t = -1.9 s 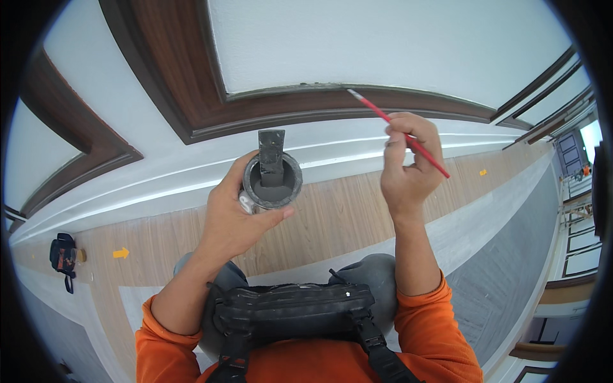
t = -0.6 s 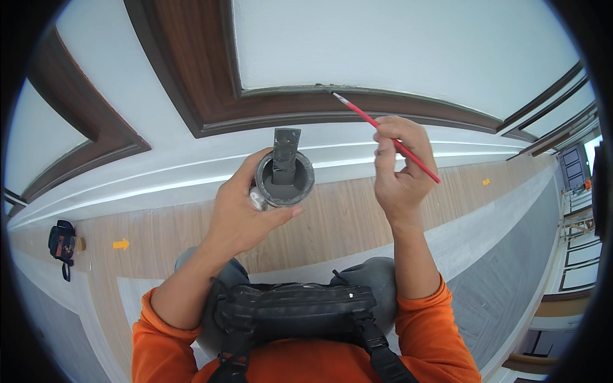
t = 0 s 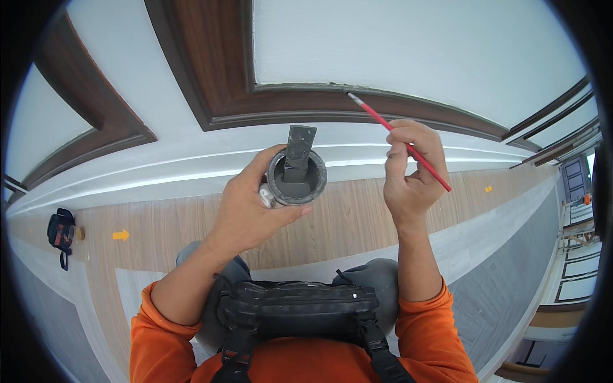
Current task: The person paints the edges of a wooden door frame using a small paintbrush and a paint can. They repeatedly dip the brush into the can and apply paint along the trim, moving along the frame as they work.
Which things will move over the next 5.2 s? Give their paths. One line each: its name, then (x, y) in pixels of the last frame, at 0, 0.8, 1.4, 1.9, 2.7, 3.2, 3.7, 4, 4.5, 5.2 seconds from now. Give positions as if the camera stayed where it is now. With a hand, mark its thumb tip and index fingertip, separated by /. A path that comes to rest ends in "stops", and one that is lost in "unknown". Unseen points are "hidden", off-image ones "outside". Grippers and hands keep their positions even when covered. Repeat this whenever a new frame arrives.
small red paintbrush: (400, 137) (399, 177) (399, 164) (388, 163) (421, 119) (418, 107) (415, 105) (410, 104) (413, 102) (416, 96)
small can of gray paint with stirrer: (296, 177) (306, 180) (308, 180) (303, 174) (297, 171) (300, 174) stops
right hand: (396, 142)/(396, 130) (408, 175)/(408, 166) (406, 156)/(407, 151) (409, 160)/(401, 155) (445, 128)/(435, 120) (421, 106)/(419, 100) (416, 106)/(416, 100) (412, 105)/(411, 98) (414, 103)/(412, 96) (413, 92)/(411, 86)

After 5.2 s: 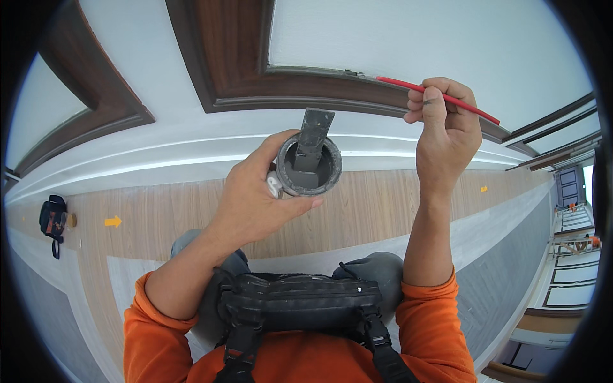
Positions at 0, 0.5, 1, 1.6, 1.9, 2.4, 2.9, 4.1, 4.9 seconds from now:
small red paintbrush: (430, 92) (418, 87) (432, 93) (428, 91) (426, 88) (430, 88) (446, 101) (425, 100) (434, 100)
right hand: (427, 88)/(425, 81) (412, 83)/(411, 78) (428, 89)/(427, 84) (424, 86)/(422, 82) (421, 84)/(419, 80) (425, 84)/(423, 81) (446, 105)/(443, 93) (422, 104)/(417, 94) (427, 99)/(423, 90)

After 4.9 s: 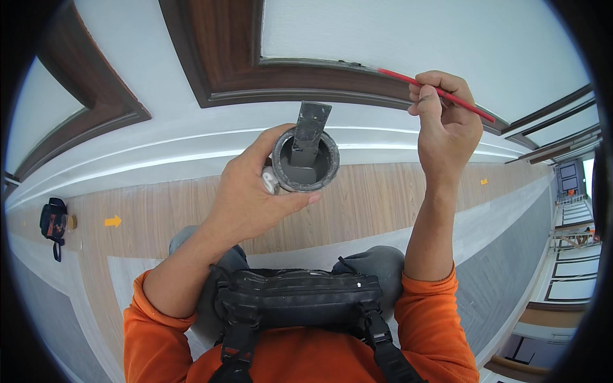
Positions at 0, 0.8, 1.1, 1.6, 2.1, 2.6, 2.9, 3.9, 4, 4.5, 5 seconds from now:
small red paintbrush: (429, 88) (435, 89) (429, 88) (447, 92) (427, 82) (443, 86) (435, 81) (431, 80) (425, 78) (457, 98) (401, 97)
right hand: (422, 87)/(417, 78) (428, 89)/(424, 80) (425, 87)/(420, 79) (441, 90)/(437, 82) (422, 79)/(418, 71) (438, 83)/(434, 78) (428, 77)/(424, 72) (424, 74)/(420, 71) (419, 74)/(414, 70) (451, 94)/(448, 89) (390, 96)/(389, 89)

